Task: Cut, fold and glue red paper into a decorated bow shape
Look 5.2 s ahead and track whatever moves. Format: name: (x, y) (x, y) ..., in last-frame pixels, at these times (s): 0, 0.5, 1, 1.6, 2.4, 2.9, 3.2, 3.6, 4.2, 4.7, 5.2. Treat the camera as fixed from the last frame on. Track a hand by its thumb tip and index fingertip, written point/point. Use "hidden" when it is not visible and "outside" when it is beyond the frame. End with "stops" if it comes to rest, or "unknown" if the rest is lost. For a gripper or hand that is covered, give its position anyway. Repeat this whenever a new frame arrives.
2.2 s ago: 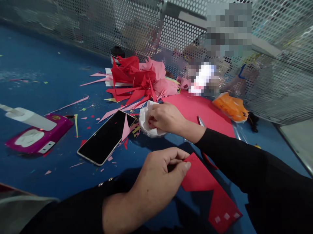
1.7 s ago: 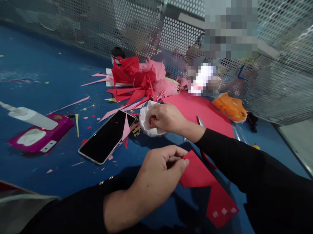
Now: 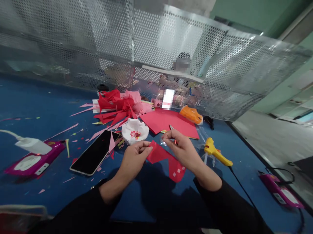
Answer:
small pink paper square: (162, 140) (165, 151) (169, 148) (164, 153) (162, 155) (162, 153) (162, 152) (163, 152) (166, 150) (164, 152) (163, 152)
left hand: (154, 148)/(156, 147) (162, 149)/(161, 149) (162, 151)/(157, 145) (164, 155)/(163, 155) (163, 156)/(162, 157) (164, 154)/(162, 156) (163, 152)/(162, 154) (163, 153)/(162, 155) (164, 155)/(163, 157) (161, 151)/(159, 146) (163, 152)/(162, 152)
right hand: (164, 140)/(165, 142) (167, 150)/(167, 153) (171, 148)/(171, 151) (167, 151)/(166, 154) (165, 153)/(165, 157) (172, 145)/(169, 150) (176, 142)/(176, 145) (165, 150)/(165, 152) (168, 148)/(168, 151) (166, 151)/(166, 153) (166, 151)/(166, 153)

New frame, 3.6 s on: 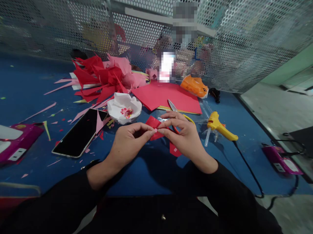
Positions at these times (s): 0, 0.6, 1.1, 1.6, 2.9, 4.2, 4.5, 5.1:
red paper bow cutout: (162, 133) (166, 135) (164, 136) (161, 138) (163, 139) (162, 142) stops
left hand: (156, 131)/(155, 133) (157, 134)/(157, 136) (154, 129)/(151, 124) (156, 131)/(155, 130) (158, 130)/(156, 130) (156, 125)/(152, 137) (157, 129)/(153, 134) (140, 116)/(142, 125)

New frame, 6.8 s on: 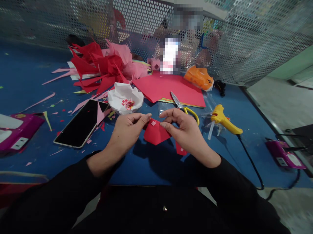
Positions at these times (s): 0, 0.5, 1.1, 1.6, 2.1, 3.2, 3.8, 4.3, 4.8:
red paper bow cutout: (165, 134) (169, 129) (168, 119) (169, 119) (166, 115) stops
yellow hot glue gun: (224, 120) (224, 120) (222, 119) (222, 118) hidden (177, 142) stops
small pink paper square: (153, 123) (157, 116) (147, 108) stops
left hand: (152, 114)/(154, 124) (161, 122)/(158, 123) (154, 117)/(149, 120) (154, 117)/(149, 121) (154, 117)/(153, 119) (154, 120)/(155, 122) stops
right hand: (162, 123)/(160, 118) (165, 118)/(164, 114) (226, 125)/(226, 117) (225, 124)/(223, 116) unknown

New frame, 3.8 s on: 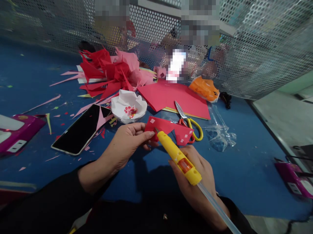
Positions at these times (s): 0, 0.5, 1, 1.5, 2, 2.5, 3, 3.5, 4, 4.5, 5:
red paper bow cutout: (171, 128) (171, 128) (171, 128) (171, 128) (171, 129) (171, 128) (170, 128) (168, 126) (170, 127) (174, 135) (173, 138)
yellow hot glue gun: (180, 158) (180, 158) (181, 158) (181, 158) (181, 158) (181, 158) (184, 156) (181, 156) (243, 131) (228, 133) hidden
small pink paper square: (152, 121) (152, 121) (152, 121) (153, 121) (153, 121) (152, 121) (154, 123) (150, 119) (150, 118) (153, 124) (155, 128)
left hand: (159, 133)/(158, 135) (159, 132)/(158, 135) (159, 132)/(158, 135) (158, 132)/(158, 135) (158, 133)/(157, 135) (158, 132)/(158, 134) (159, 133)/(159, 135) (156, 131)/(157, 130) (156, 131)/(152, 132) (158, 134)/(159, 131) (156, 136)/(159, 139)
right hand: (174, 158)/(175, 160) (174, 158)/(175, 161) (174, 158)/(175, 160) (174, 158)/(176, 162) (173, 158)/(176, 161) (174, 159)/(176, 163) (174, 158)/(178, 159) (173, 160)/(174, 159) (234, 140)/(234, 131) (228, 139)/(224, 132) (171, 105)/(168, 107)

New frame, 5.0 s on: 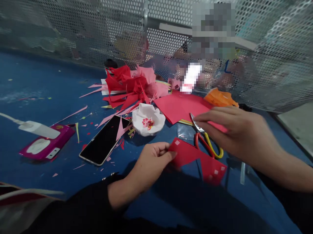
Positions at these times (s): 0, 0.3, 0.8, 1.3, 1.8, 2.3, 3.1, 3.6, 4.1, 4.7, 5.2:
red paper bow cutout: (197, 157) (197, 158) (199, 161) (199, 161) (197, 158) (193, 154) (197, 158) (199, 159) (190, 156) (186, 157) (184, 156)
small pink paper square: (177, 143) (178, 145) (181, 148) (180, 148) (178, 145) (174, 139) (180, 143) (184, 141) (181, 142) (181, 143) (180, 144)
small pink paper square: hidden hidden hidden hidden (143, 121) (163, 128) (193, 150) (193, 148) (186, 153) (183, 153) hidden
left hand: (179, 152)/(182, 155) (179, 154)/(183, 157) (181, 158)/(185, 163) (181, 157)/(186, 162) (179, 154)/(182, 159) (176, 148)/(177, 149) (185, 154)/(183, 152) (185, 154)/(175, 147) (187, 156)/(185, 154) (187, 156)/(185, 155) (185, 155)/(184, 153)
right hand: (199, 124)/(193, 124) (150, 121)/(148, 125) (147, 123)/(146, 127) (146, 124)/(145, 127) (147, 120)/(145, 123) (163, 126)/(162, 128) (193, 149)/(192, 153) (193, 147)/(191, 149) (189, 150)/(187, 153) (187, 151)/(183, 154) (187, 152)/(181, 153)

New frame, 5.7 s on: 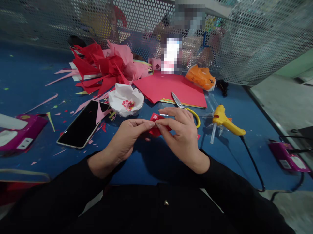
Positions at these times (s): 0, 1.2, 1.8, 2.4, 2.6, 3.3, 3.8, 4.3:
red paper bow cutout: (158, 128) (162, 124) (170, 128) (166, 130) (164, 131) (162, 131) (170, 131) (166, 134)
small pink paper square: hidden (158, 125) (164, 122) (161, 123) (158, 126) (158, 127) (157, 126) hidden
left hand: (157, 123)/(158, 127) (158, 127)/(159, 129) (159, 127)/(158, 129) (159, 123)/(159, 126) (160, 124)/(159, 127) (163, 127)/(158, 129) (159, 125)/(157, 129) (160, 128)/(157, 131)
right hand: (161, 122)/(155, 125) (160, 123)/(159, 126) (165, 120)/(167, 123) (163, 123)/(163, 125) (162, 125)/(161, 128) (162, 126)/(161, 129) (167, 122)/(164, 116) (165, 125)/(161, 119)

